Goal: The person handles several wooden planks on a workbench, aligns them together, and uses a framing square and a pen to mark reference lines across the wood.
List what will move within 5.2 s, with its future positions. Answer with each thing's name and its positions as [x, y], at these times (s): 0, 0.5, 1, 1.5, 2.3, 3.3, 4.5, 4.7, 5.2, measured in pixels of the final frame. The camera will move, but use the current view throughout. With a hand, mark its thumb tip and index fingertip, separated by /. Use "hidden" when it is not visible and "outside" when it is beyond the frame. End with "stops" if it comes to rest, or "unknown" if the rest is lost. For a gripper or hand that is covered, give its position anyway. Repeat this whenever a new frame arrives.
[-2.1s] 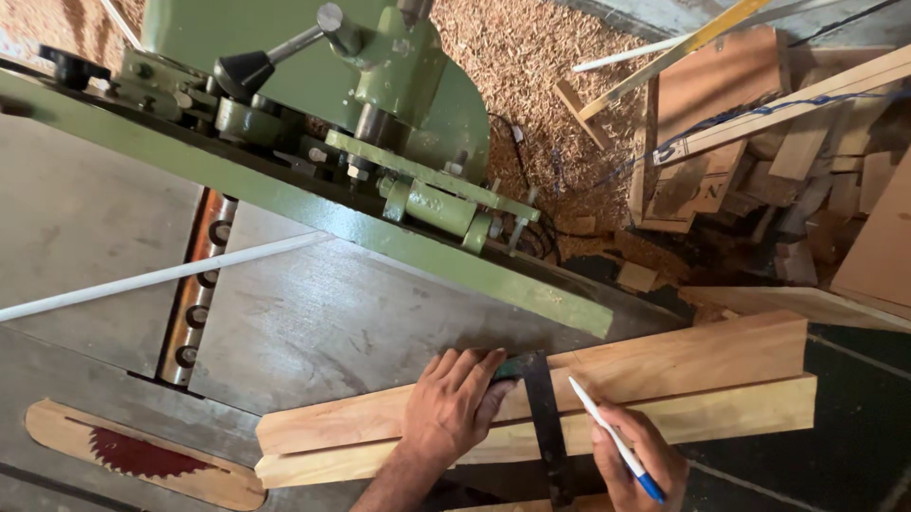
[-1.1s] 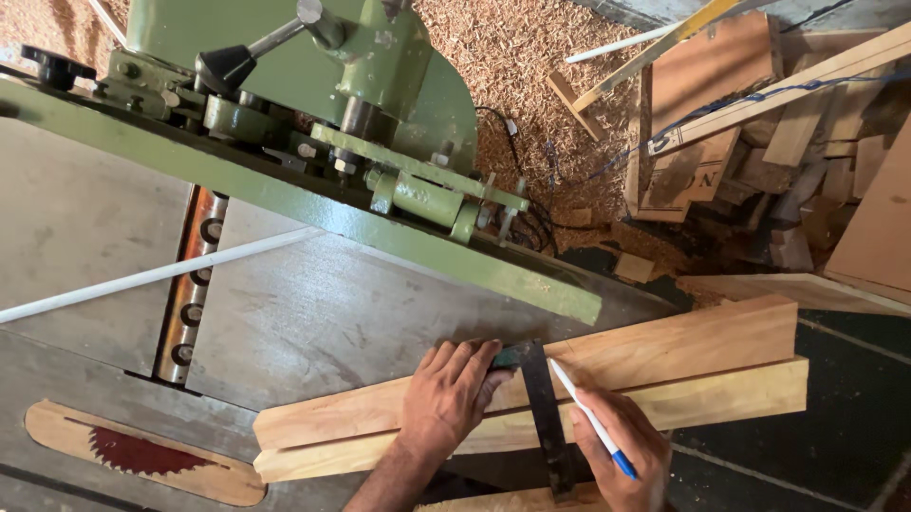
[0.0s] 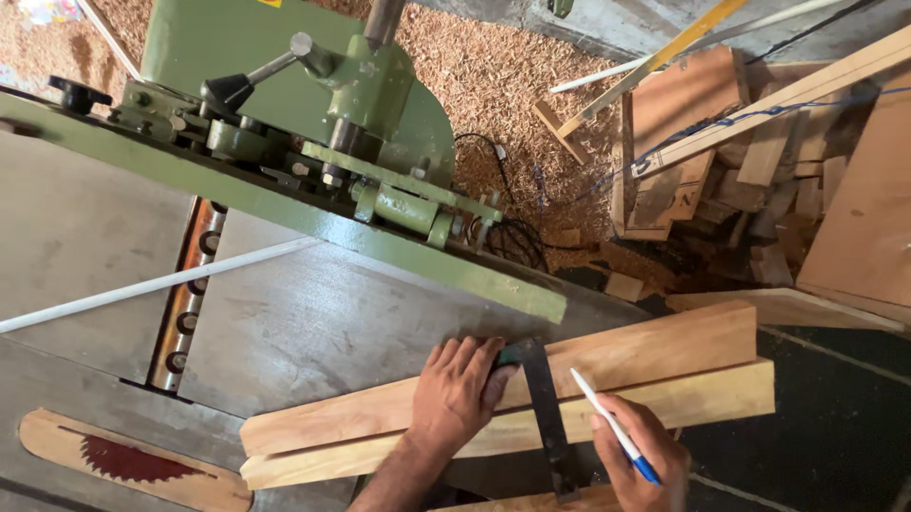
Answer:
white pen with blue cap: [615, 425] [591, 403] [641, 437] [656, 456] [652, 453] [792, 415] [796, 406] [785, 405] [760, 401]
dark metal framing square: [545, 402] [547, 392] [540, 399] [384, 476] [517, 450] [541, 447] [502, 457] [313, 479] [210, 495]
pale yellow wooden plank: [512, 430] [512, 430] [512, 430] [519, 467] [507, 462] [522, 453] [540, 409] [540, 386] [537, 445]
left hand: [509, 369]/[495, 338] [512, 366]/[502, 329] [495, 372]/[490, 335] outside outside/[506, 499] outside/[524, 491] outside outside/[382, 493] [282, 479]/[264, 465]
right hand: [597, 420]/[606, 397] [577, 402]/[583, 377] [618, 450]/[624, 422] [620, 486]/[647, 443] [633, 461]/[640, 433] [744, 411]/[786, 396] [778, 386]/[820, 373] [761, 370]/[737, 351] [737, 372]/[709, 351]

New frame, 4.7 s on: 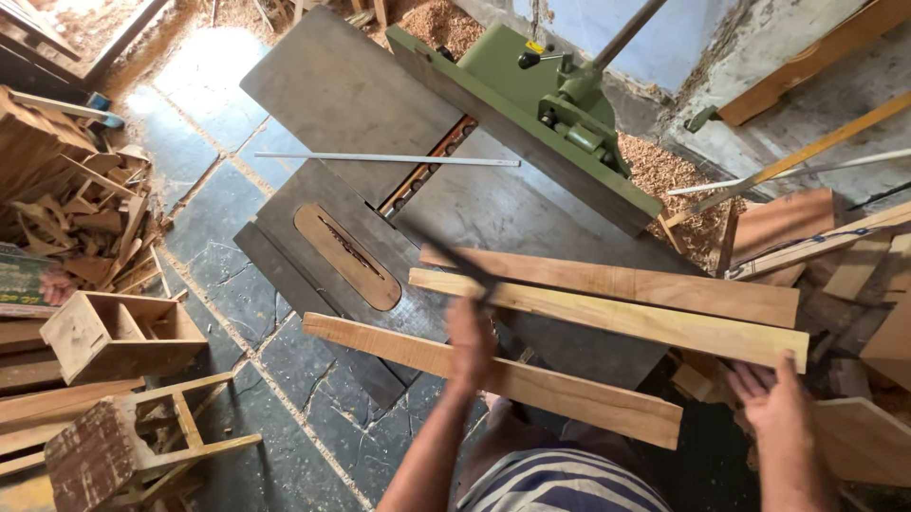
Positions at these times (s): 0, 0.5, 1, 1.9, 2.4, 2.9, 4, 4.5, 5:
white pen with blue cap: [808, 380] [788, 386] [792, 385] [794, 381] [794, 385] [821, 425] [754, 374] [686, 291] [665, 292]
dark metal framing square: [453, 260] [373, 266] [375, 264] [376, 258] [387, 241] [602, 288] [609, 286] stops
left hand: [487, 314]/[483, 298] [414, 282]/[403, 275] [414, 280]/[408, 271] [417, 275]/[409, 265] [429, 275]/[417, 259] [574, 340]/[580, 317] [573, 340]/[585, 311] [578, 340]/[585, 315] [576, 341]/[584, 320]
right hand: [792, 347]/[776, 350] [771, 346]/[751, 341] [773, 346]/[753, 344] [778, 345]/[762, 342] [781, 349]/[757, 342] [809, 402]/[810, 397] [745, 360]/[736, 348] [658, 309]/[678, 276] [634, 316]/[654, 281]

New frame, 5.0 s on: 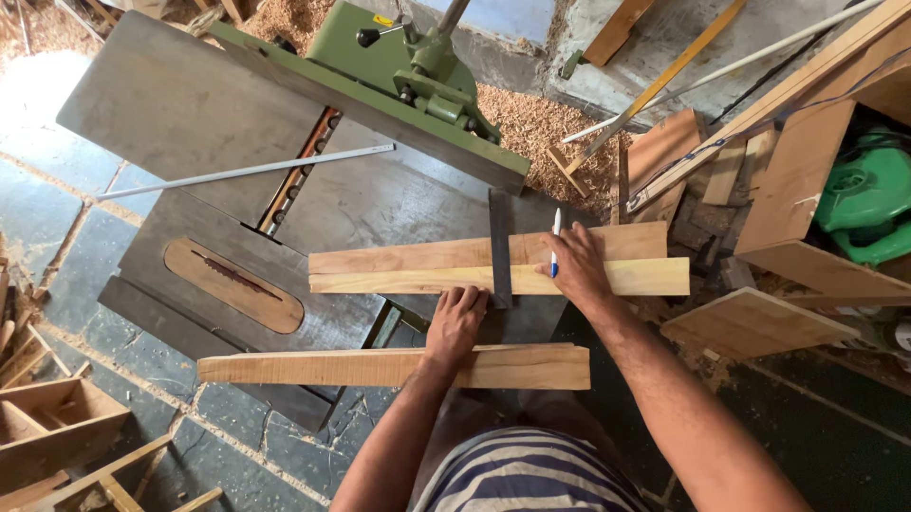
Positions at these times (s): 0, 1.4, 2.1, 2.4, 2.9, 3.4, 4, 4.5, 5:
white pen with blue cap: [555, 243] [697, 273] [700, 302] [704, 319] [720, 303] [582, 292] [585, 306] [585, 296] [587, 295]
dark metal framing square: [501, 253] [322, 279] [389, 261] [454, 265] [422, 266] [336, 271] [341, 313] [402, 315] [458, 287]
pale yellow wooden plank: [500, 280] [510, 280] [504, 292] [506, 305] [506, 311] [506, 314] [514, 316] [520, 309] [504, 311]
left hand: [482, 314]/[485, 292] [328, 278]/[317, 273] [424, 324]/[417, 301] [465, 338]/[456, 310] [368, 301]/[367, 289] [290, 333]/[290, 327] [291, 372]/[306, 368] [335, 347]/[343, 339] [401, 268]/[406, 261]
right hand: [534, 273]/[544, 235] [673, 265]/[688, 251] [675, 285]/[683, 276] [681, 299]/[687, 289] [691, 287]/[702, 282] [575, 329]/[568, 291] [576, 327]/[570, 305] [575, 328]/[571, 293] [569, 330]/[572, 291]

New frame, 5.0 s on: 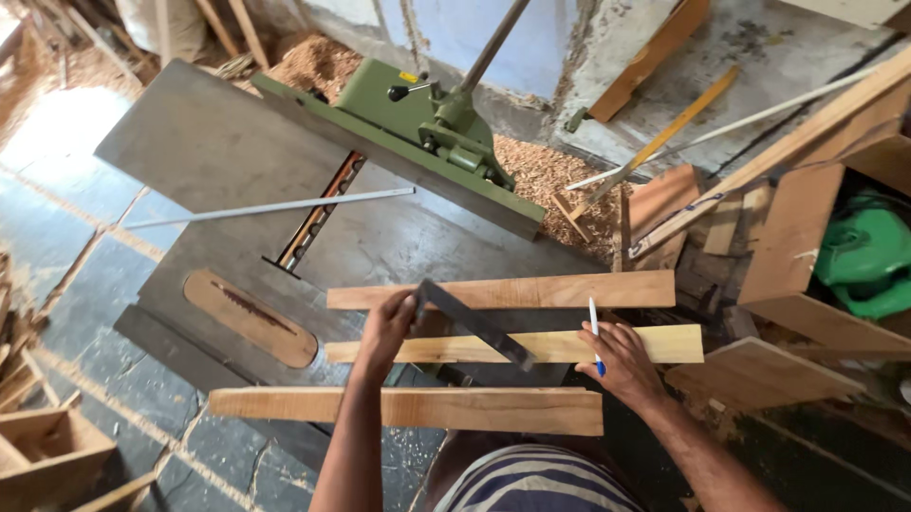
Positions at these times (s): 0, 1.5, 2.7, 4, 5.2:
white pen with blue cap: [595, 336] [569, 326] [603, 281] [574, 304] [551, 292]
dark metal framing square: [470, 321] [490, 301] [507, 307] [517, 323] [519, 323]
pale yellow wooden plank: [515, 347] [506, 344] [516, 289] [508, 289] [508, 289]
left hand: [417, 300]/[421, 294] [458, 265]/[453, 249] [477, 271]/[472, 250] [500, 277]/[493, 259] [501, 275]/[494, 259]
right hand: [577, 369]/[581, 331] [561, 369]/[557, 323] [576, 312]/[588, 274] [560, 304]/[561, 298] [541, 296]/[542, 285]

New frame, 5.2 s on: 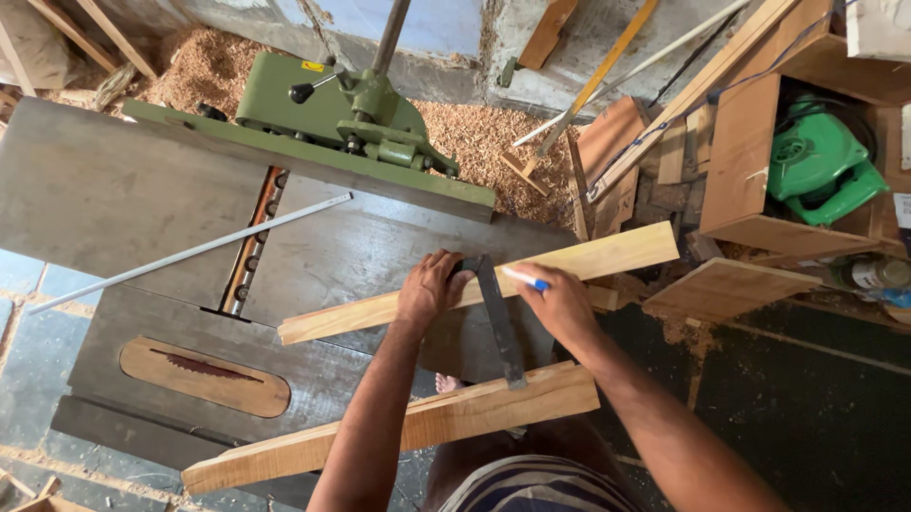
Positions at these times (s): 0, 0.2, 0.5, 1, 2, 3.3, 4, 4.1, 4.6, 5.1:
white pen with blue cap: [525, 279] [519, 289] [558, 311] [568, 286] [533, 277] [692, 238] [674, 286] [675, 286] [685, 289] [678, 287]
dark metal framing square: [500, 316] [500, 313] [500, 316] [513, 311] [512, 309] [348, 375] [360, 369] stops
pale yellow wooden plank: [481, 286] [481, 286] [481, 286] [481, 286] [481, 286] [508, 263] [490, 312] [482, 313] [487, 324] [485, 309]
left hand: [470, 272]/[459, 255] [470, 271]/[459, 254] [471, 273]/[461, 257] [487, 268]/[476, 251] [486, 269]/[474, 249] [303, 378]/[283, 382] [309, 349]/[295, 359] [306, 344]/[295, 357] [299, 338]/[289, 351] [304, 332]/[290, 334]
right hand: [516, 286]/[515, 273] [507, 292]/[506, 278] [546, 317]/[546, 303] [556, 287]/[554, 276] [525, 282]/[523, 266] [654, 230]/[658, 224] [652, 282]/[651, 260] [657, 280]/[655, 261] [661, 281]/[669, 274] [651, 284]/[665, 273]

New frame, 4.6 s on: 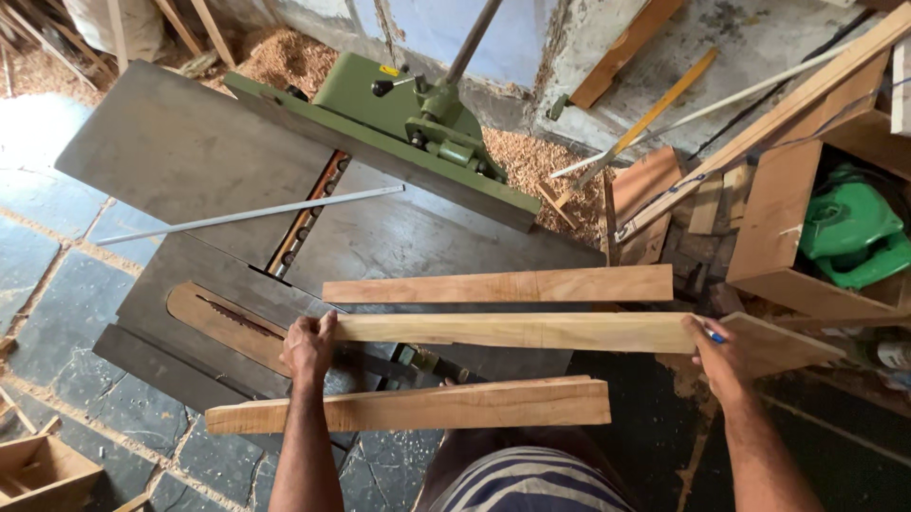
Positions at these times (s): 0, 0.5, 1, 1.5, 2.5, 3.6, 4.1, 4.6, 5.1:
white pen with blue cap: [707, 330] [700, 327] [698, 323] [701, 325] [715, 323] [700, 274] [702, 285] [704, 284] [695, 284]
pale yellow wooden plank: [510, 330] [509, 316] [510, 313] [511, 314] [516, 322] [518, 312] [515, 312] [523, 302] [516, 301]
reddish-brown wooden plank: [498, 287] [498, 287] [498, 287] [498, 287] [498, 287] [515, 283] [512, 292] [520, 285] [511, 284]
left hand: [331, 312]/[318, 324] [336, 308]/[322, 308] [336, 306]/[318, 298] [337, 308]/[319, 299] [340, 308]/[328, 317] [333, 285]/[327, 293] [329, 298]/[323, 304] stops
right hand: [685, 317]/[692, 313] [674, 319]/[689, 312] [673, 315]/[682, 306] [675, 318]/[685, 307] [687, 313]/[692, 309] [674, 273]/[681, 264] [682, 287]/[687, 275] [677, 279]/[685, 269] [672, 279]/[678, 269]

